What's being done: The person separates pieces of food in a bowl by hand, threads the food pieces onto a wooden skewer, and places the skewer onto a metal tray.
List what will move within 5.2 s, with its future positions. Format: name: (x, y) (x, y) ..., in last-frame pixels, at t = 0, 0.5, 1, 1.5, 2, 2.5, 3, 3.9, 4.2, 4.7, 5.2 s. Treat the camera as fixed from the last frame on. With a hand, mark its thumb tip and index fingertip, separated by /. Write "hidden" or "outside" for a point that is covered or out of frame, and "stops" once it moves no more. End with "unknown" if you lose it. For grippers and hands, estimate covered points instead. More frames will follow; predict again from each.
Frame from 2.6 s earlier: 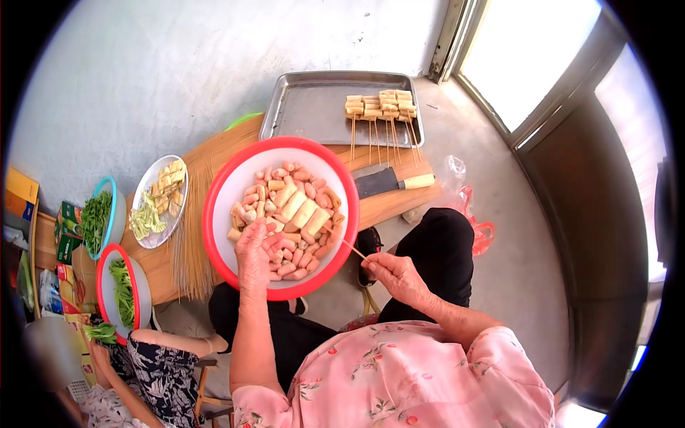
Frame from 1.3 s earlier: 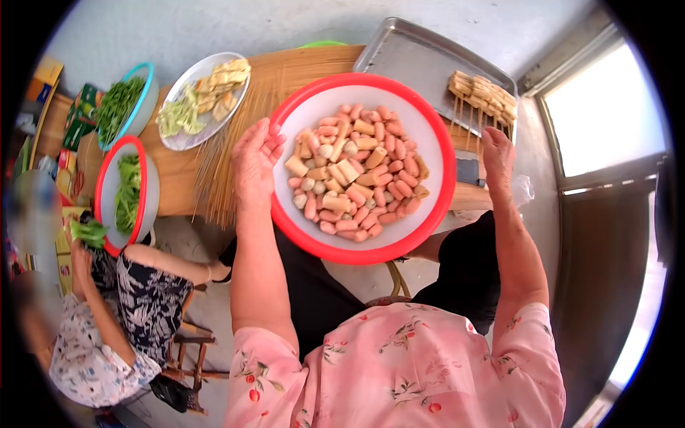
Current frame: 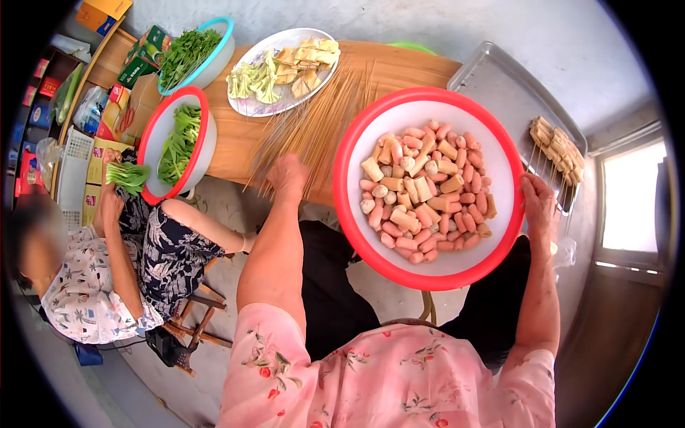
thin wooden skewer: hidden hidden (315, 144) (476, 218) (525, 222) (531, 211) (527, 213) (519, 209) (513, 205) (502, 197) (511, 200)
pale tofu roll: hidden hidden hidden hidden hidden hidden (431, 146) (443, 155) (458, 170) (456, 171) (469, 169)
left hand: (300, 167)/(295, 164) (305, 168)/(297, 167) (309, 165)/(310, 167) (457, 262)/(456, 258) (413, 152)/(415, 141) (421, 167)/(423, 153) (428, 147)/(430, 142) (438, 156)/(440, 153) (452, 170)/(454, 164) (450, 166)/(451, 162) (447, 162)/(451, 163)
right hand: (525, 177)/(522, 175) (524, 179)/(520, 176) (524, 180)/(523, 177) (475, 189)/(486, 166) (512, 171)/(496, 164) (504, 172)/(497, 164) (502, 181)/(484, 175) (492, 179)/(475, 172) (480, 180)/(470, 172) (476, 181)/(474, 175) (483, 179)/(478, 175)

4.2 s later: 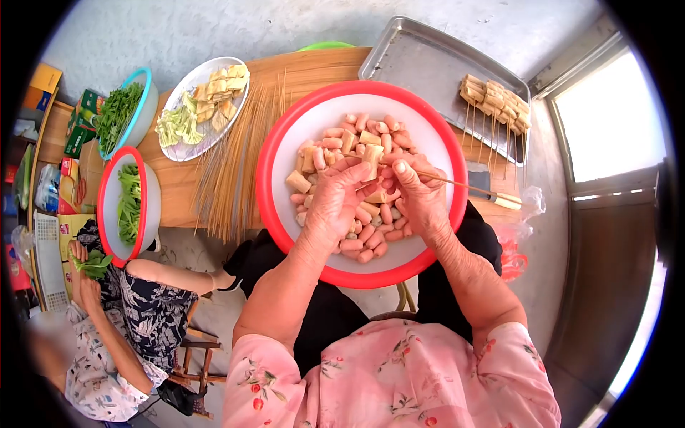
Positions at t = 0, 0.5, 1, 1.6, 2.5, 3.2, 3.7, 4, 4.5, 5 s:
thin wooden skewer: (441, 180) (427, 174) (438, 175) (455, 173) (439, 184) (435, 181) (426, 174) (427, 173) (427, 174) (453, 165)
pale tofu roll: (371, 162) (369, 163) (383, 157) (400, 153) (376, 168) (374, 168) (361, 164) (370, 164) (376, 168) (406, 149)
pale tofu roll: hidden hidden hidden hidden (328, 154) (335, 158) (345, 160) (354, 161) (361, 163) (390, 143)
left hand: (364, 164)/(367, 156) (360, 160)/(362, 155) (355, 158)/(363, 156) (302, 194)/(300, 183) (324, 158)/(328, 145) (332, 163)/(335, 153) (340, 160)/(343, 155) (345, 160)/(352, 159) (353, 159)/(361, 157) (352, 185)/(358, 180)
right hand: (395, 165)/(384, 160) (393, 167)/(391, 161) (400, 162)/(395, 160) (422, 155)/(415, 153) (394, 173)/(389, 171) (394, 172)/(387, 171) (385, 168)/(381, 167) (392, 166)/(390, 164) (392, 166)/(389, 164) (425, 151)/(417, 148)

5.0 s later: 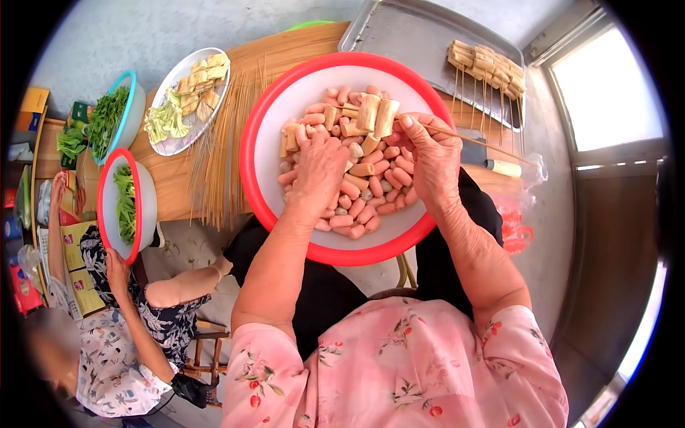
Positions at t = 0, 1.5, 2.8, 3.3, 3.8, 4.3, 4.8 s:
thin wooden skewer: (439, 131) (426, 143) (413, 140) (412, 138) (414, 138) (454, 122) (459, 127)
pale tofu roll: (386, 118) (369, 133) (354, 135) (360, 136) (367, 139) (404, 105) (408, 112)
pale tofu roll: (368, 112) (351, 128) (336, 131) (342, 134) (349, 136) (387, 100) (390, 107)
pale tofu roll: hidden (312, 122) (318, 130) (326, 134) (333, 136) (369, 95) (372, 102)
left hand: (338, 160)/(343, 155) (300, 125)/(315, 118) (313, 129)/(320, 121) (314, 127)/(321, 120) (325, 130)/(333, 127) (358, 137)/(357, 129) (357, 137)/(354, 134)
right hand: (407, 118)/(399, 116) (389, 136)/(385, 131) (374, 136)/(369, 132) (390, 130)/(387, 134) (382, 132)/(379, 132) (425, 107)/(417, 104) (427, 112)/(421, 112)

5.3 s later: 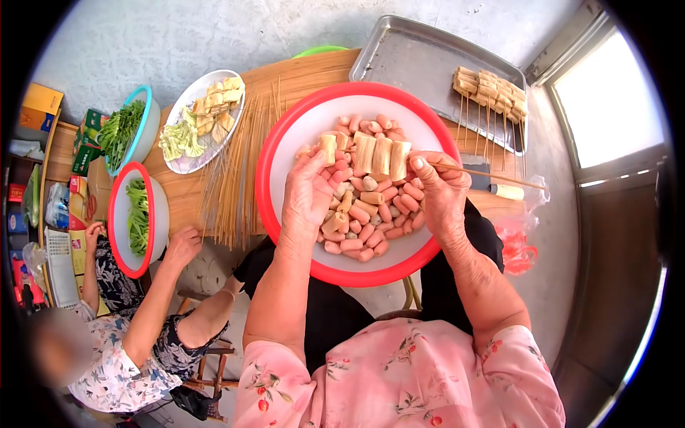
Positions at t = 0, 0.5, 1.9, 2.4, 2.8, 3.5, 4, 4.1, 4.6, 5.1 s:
thin wooden skewer: (449, 168) (447, 166) (422, 167) (387, 161) (381, 196) (479, 104) (474, 104) (468, 106) stops
pale tofu roll: (399, 160) (400, 159) (381, 163) (359, 153) (345, 178) (471, 79) (469, 81) stops
pale tofu roll: (381, 156) (382, 156) (364, 160) (343, 149) (331, 167) (470, 72) (469, 75) stops
pale tofu roll: (364, 154) (364, 153) (348, 159) (326, 146) (317, 158) (468, 66) (468, 69) stops
pale tofu roll: (327, 149) (328, 147) (332, 157) (310, 144) (303, 150) (466, 61) (467, 64) stops
left hand: (322, 151)/(331, 143) (324, 152)/(331, 142) (322, 163)/(321, 156) (299, 148)/(301, 142) (296, 151)/(304, 142) (317, 147)/(323, 142) (312, 146)/(319, 144) (312, 147)/(318, 145) (305, 159)/(311, 154) (302, 160)/(307, 153)
right hand: (415, 159)/(413, 155) (414, 158)/(412, 154) (390, 166)/(389, 162) (408, 194)/(410, 178) (437, 238)/(435, 230) (485, 121)/(476, 123) (479, 120)/(471, 124) (477, 127)/(469, 132) (473, 136)/(467, 137) (470, 134)/(464, 141)

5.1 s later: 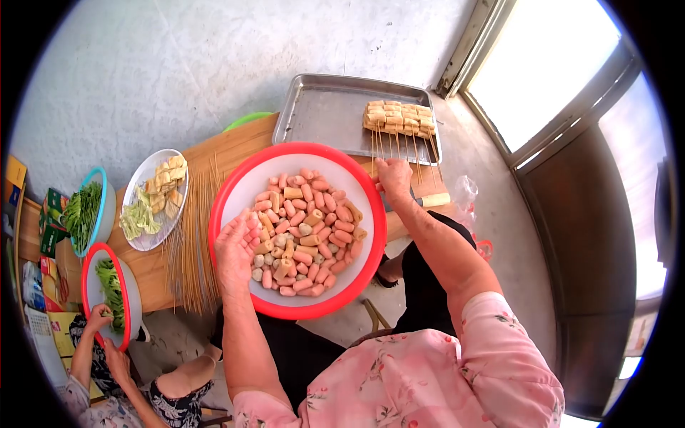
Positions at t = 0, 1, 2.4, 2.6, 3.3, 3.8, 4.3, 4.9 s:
left hand: (242, 219)/(245, 213) (257, 264)/(261, 254) (263, 262)/(265, 250) (264, 262)/(265, 251) (267, 262)/(267, 251) (182, 294)/(181, 284) (206, 311)/(213, 314) (212, 311)/(215, 312)
right hand: (380, 162)/(377, 170) (350, 300)/(343, 292) (352, 302)/(343, 292) (351, 302)/(343, 293) (349, 300)/(341, 293) (339, 279)/(335, 271) stops

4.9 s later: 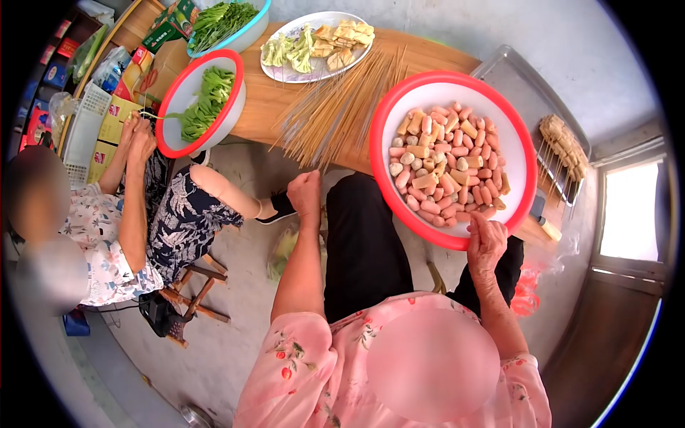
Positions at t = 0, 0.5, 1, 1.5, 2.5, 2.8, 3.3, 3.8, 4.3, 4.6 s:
thin wooden skewer: (320, 144) (324, 167) (457, 237) (537, 268) (524, 267) (523, 270) (515, 271) (516, 265) (521, 268) (525, 270)
pale tofu roll: hidden hidden hidden hidden (456, 191) (457, 190) (459, 197) (488, 220) (498, 223) (502, 226)
left hand: (315, 173)/(315, 176) (309, 196)/(310, 203) (416, 271)/(414, 276) (431, 189)/(430, 177) (450, 187)/(454, 192) (450, 187)/(455, 190) (454, 196)/(458, 198) (473, 212)/(472, 214) (439, 181)/(442, 169) (443, 171)/(445, 160)
right hand: (474, 222)/(475, 214) (470, 220)/(471, 209) (480, 216)/(494, 191) (541, 237)/(533, 223) (523, 250)/(506, 244) (520, 250)/(504, 246) (507, 251)/(495, 245) (509, 242)/(493, 236) (516, 243)/(503, 240) (521, 246)/(507, 243)

